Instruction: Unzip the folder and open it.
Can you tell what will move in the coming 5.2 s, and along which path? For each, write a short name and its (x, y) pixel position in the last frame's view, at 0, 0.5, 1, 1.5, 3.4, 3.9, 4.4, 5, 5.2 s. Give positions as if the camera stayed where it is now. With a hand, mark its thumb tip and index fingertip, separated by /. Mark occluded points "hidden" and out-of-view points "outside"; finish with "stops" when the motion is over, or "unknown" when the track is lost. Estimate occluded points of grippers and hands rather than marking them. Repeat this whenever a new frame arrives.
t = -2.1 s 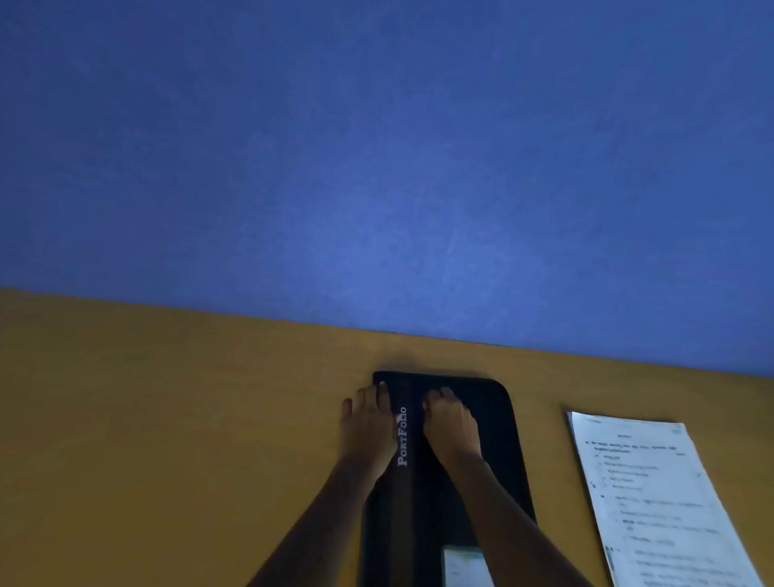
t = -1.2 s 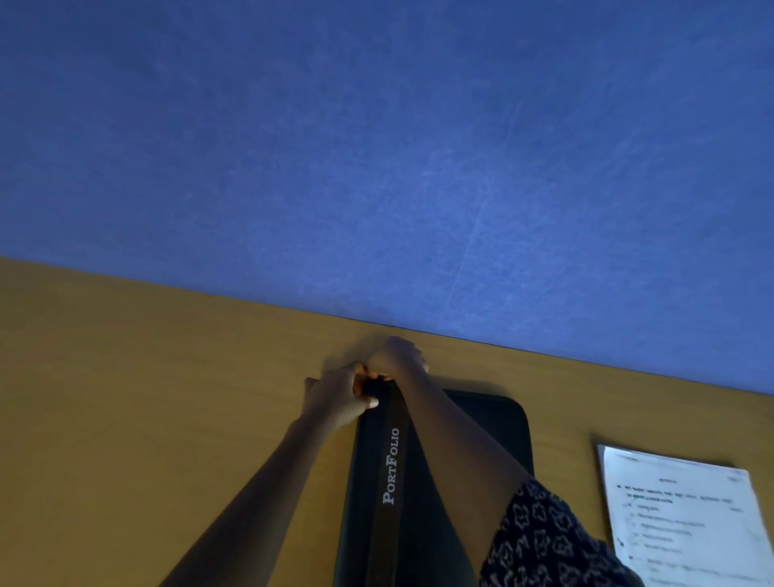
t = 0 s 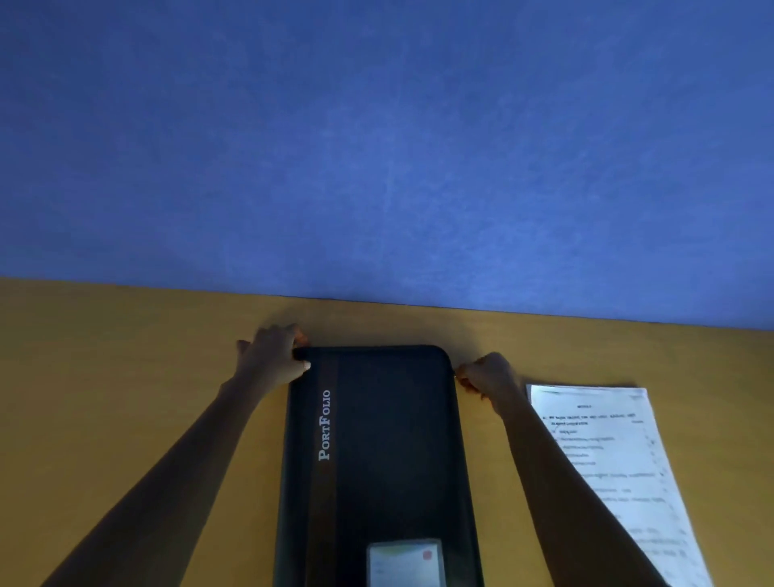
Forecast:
black zippered portfolio folder: (377, 478) (374, 480) (374, 484) (370, 480) (379, 479) (377, 478) (367, 556) (278, 550) (269, 526)
left hand: (315, 358)/(308, 334) (440, 354)/(435, 344) (438, 353)/(435, 348) (470, 522)/(479, 503) outside outside outside outside outside
right hand: (465, 374)/(465, 379) (463, 384)/(459, 380) (473, 505)/(470, 496) (486, 555)/(480, 543) unknown

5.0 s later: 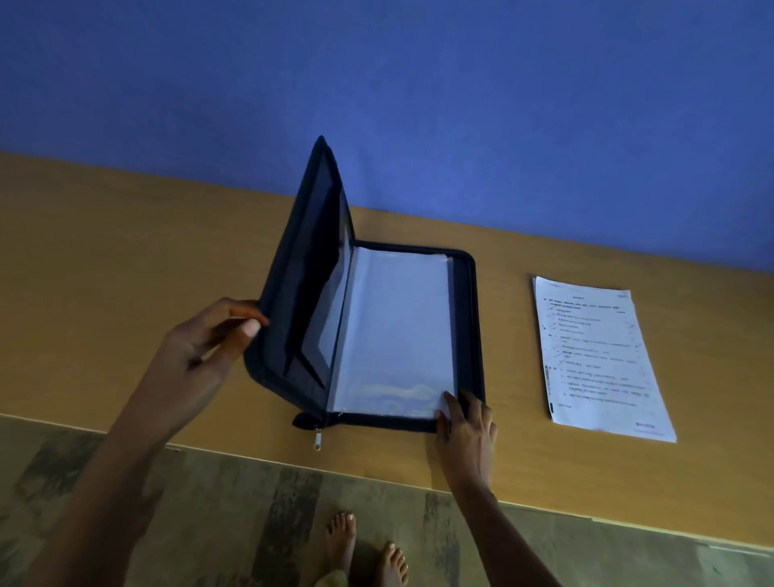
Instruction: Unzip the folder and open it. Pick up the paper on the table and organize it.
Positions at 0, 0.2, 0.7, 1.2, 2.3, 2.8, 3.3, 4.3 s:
black zippered portfolio folder: (351, 324) (341, 323) (336, 328) (329, 328) stops
stack of printed white papers: (599, 355) (599, 355) (599, 355) (599, 355) (591, 360) (630, 293) (629, 291) (601, 318)
left hand: (251, 327)/(264, 327) (183, 338)/(185, 330) (170, 377)/(179, 366) (302, 314)/(303, 293) (562, 348)/(536, 344) (581, 303)/(583, 288) (582, 292)/(584, 283) (546, 332)/(535, 334)
right hand: (442, 419)/(446, 400) (441, 419)/(444, 399) (439, 421)/(441, 401) (482, 396)/(488, 380) (637, 377)/(631, 373) (676, 325)/(675, 308) (660, 323)/(651, 312) (658, 345)/(645, 336)

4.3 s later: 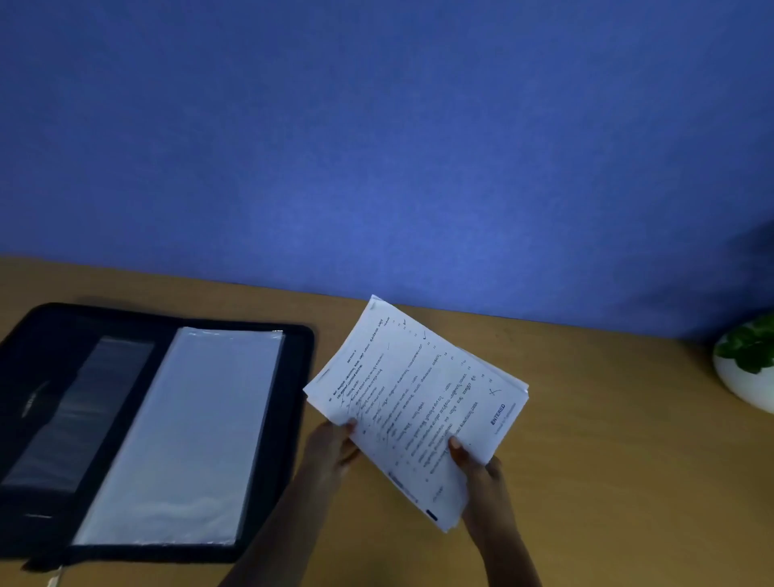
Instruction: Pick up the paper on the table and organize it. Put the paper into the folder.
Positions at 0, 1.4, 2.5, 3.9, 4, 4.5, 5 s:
stack of printed white papers: (414, 405) (420, 392) (430, 409) (356, 537) (357, 539) (338, 544) (352, 560)
left hand: (358, 424)/(356, 423) (346, 379)/(348, 371) (272, 493)/(281, 439) (148, 562)/(142, 546) (136, 553)/(139, 545) (133, 551)/(147, 532) (128, 551)/(140, 539)
right hand: (451, 444)/(443, 431) (474, 421)/(467, 412) (462, 459)/(459, 450) outside outside outside outside

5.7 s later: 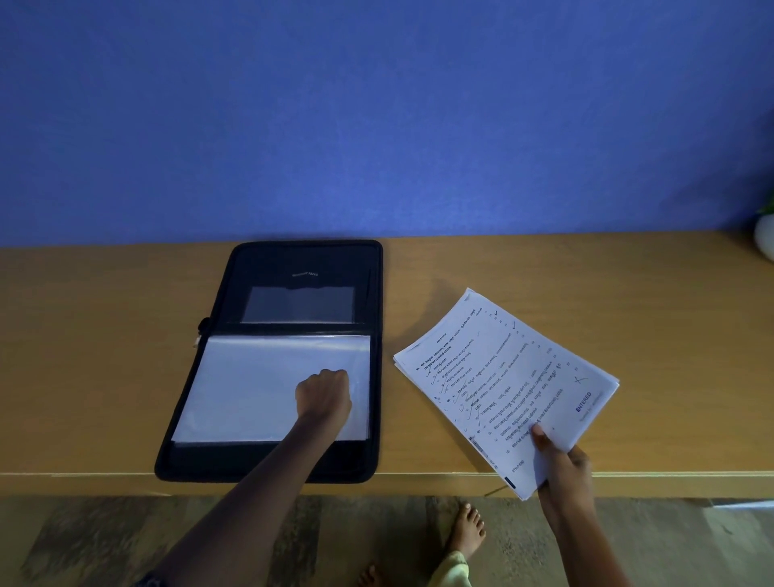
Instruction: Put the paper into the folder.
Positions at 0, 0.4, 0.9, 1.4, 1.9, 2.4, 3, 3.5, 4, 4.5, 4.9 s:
stack of printed white papers: (504, 385) (490, 378) (437, 370) (434, 363) (423, 378) (422, 413) (426, 413) (427, 390) (416, 390) (399, 398) (393, 399)
left hand: (327, 395)/(336, 399) (321, 412)/(329, 401) (331, 414)/(329, 388) (334, 413)/(324, 371) (336, 404)/(333, 356) (362, 415)/(352, 402) (350, 355)/(351, 356) (358, 321)/(357, 329) (334, 408)/(323, 408) (350, 417)/(338, 425) (405, 381)/(387, 374)
right hand: (533, 431)/(536, 422) (521, 424)/(522, 416) (474, 400)/(472, 399) (478, 392)/(475, 391) (459, 411)/(457, 410) (461, 450)/(458, 448) (469, 451)/(467, 450) (476, 420)/(471, 417) (464, 423)/(461, 417) (447, 424)/(446, 419) (445, 427)/(445, 425)

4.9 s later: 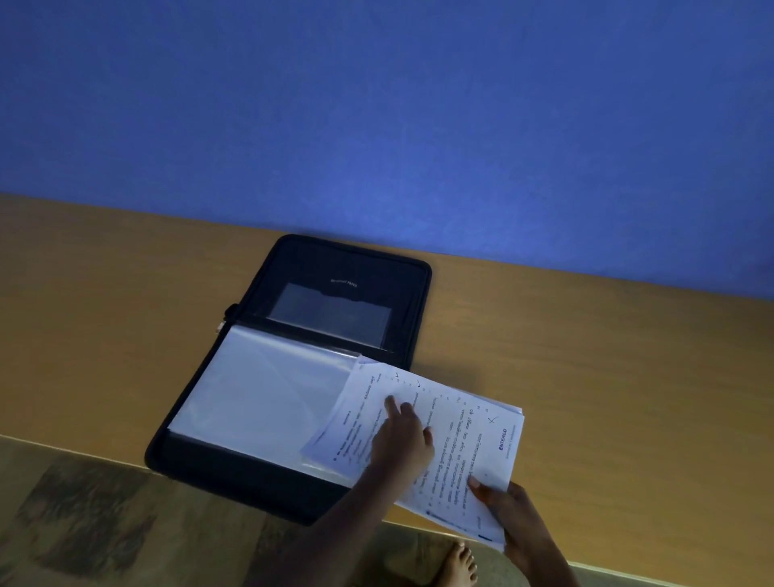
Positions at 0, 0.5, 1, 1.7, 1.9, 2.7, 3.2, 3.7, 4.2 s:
black zippered portfolio folder: (306, 355) (306, 355) (306, 355) (308, 355) (310, 353) (299, 360) (301, 360) (309, 363) (332, 361)
stack of printed white papers: (417, 445) (427, 439) (427, 440) (398, 437) (365, 424) (269, 402) (267, 407) (267, 407) (342, 411)
left hand: (432, 423)/(412, 409) (422, 372)/(390, 369) (373, 467)/(351, 439) (376, 467)/(363, 463) (378, 462)/(365, 463) (358, 463)/(351, 456) (355, 500)/(345, 496) (195, 421)/(173, 413) (260, 450)/(245, 453)
right hand: (467, 482)/(466, 478) (471, 478)/(471, 472) (470, 477)/(470, 469) (445, 468)/(445, 464) (411, 452)/(411, 447) (355, 437)/(351, 443) (367, 451)/(368, 456) (395, 461)/(396, 457) (460, 410)/(472, 399)

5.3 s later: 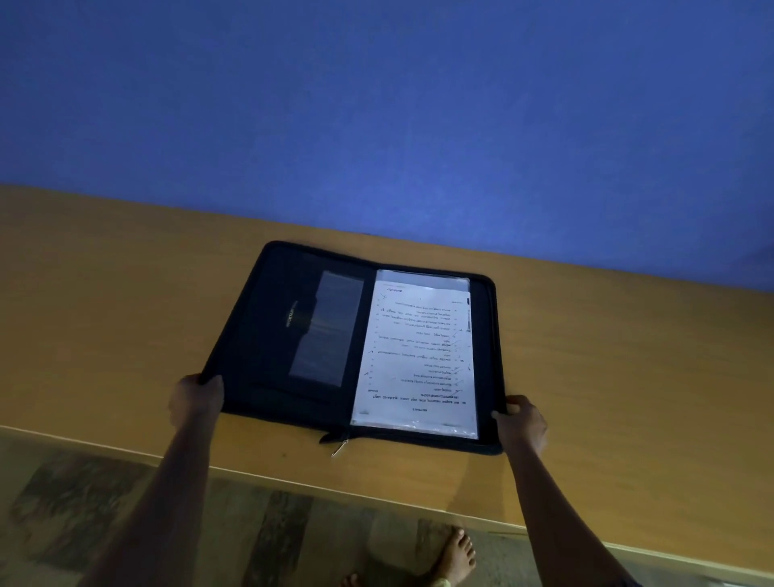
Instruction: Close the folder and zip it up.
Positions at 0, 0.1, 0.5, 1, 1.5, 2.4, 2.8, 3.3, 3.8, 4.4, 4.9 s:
black zippered portfolio folder: (360, 347) (361, 347) (429, 337) (439, 352) (436, 352) (440, 357) (437, 356) (435, 358) (439, 359) (446, 351) (445, 351)
left hand: (214, 376)/(205, 385) (207, 354)/(215, 363) (378, 406)/(386, 391) (342, 439)/(348, 421) (343, 432)/(350, 429) (354, 438)/(358, 437) (337, 433)/(344, 423) (453, 463)/(461, 411) (444, 461)/(466, 424) (520, 390)/(514, 377) (533, 378)/(509, 381)
right hand: (496, 416)/(506, 404) (497, 416)/(506, 404) (499, 389)/(488, 388) (503, 413)/(504, 416) (456, 428)/(464, 420) (368, 449)/(366, 458) (474, 464)/(462, 483) (507, 473)/(503, 467) (520, 441)/(517, 438) (524, 437)/(520, 429) (524, 449)/(520, 444)

